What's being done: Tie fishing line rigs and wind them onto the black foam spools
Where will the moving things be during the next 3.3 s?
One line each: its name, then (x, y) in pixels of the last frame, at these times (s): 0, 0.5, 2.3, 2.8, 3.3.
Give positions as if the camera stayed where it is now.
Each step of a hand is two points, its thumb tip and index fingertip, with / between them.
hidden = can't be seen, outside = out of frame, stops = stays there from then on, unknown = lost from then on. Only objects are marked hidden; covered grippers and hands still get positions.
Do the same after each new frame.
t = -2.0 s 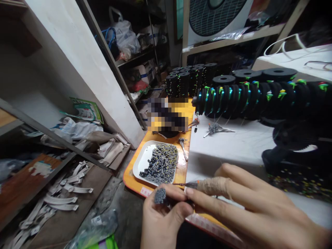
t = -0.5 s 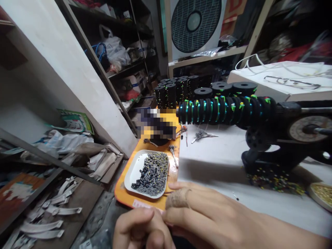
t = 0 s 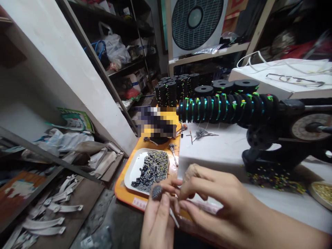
bundle of gray rubber line stoppers: (157, 192) (173, 200) hidden (147, 207) (151, 203)
left hand: (169, 194)/(172, 190) (179, 196)/(189, 212) unknown
right hand: (184, 202)/(181, 208) (183, 194)/(176, 198) (183, 196)/(178, 204) (185, 207)/(178, 213) (191, 181)/(188, 189)

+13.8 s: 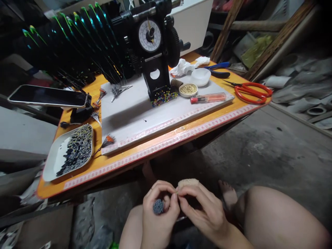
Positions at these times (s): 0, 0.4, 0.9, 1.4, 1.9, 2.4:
bundle of gray rubber line stoppers: (158, 206) (160, 209) (164, 213) stops
left hand: (175, 194)/(176, 197) (176, 196)/(178, 199) (183, 197)/(182, 202) (183, 198)/(181, 198) (185, 202)/(181, 204) (185, 200)/(181, 200)
right hand: (182, 196)/(179, 196) (184, 200)/(176, 193) (189, 200)/(185, 199) (188, 199)/(184, 196) (186, 199)/(182, 200) (188, 195)/(185, 196)

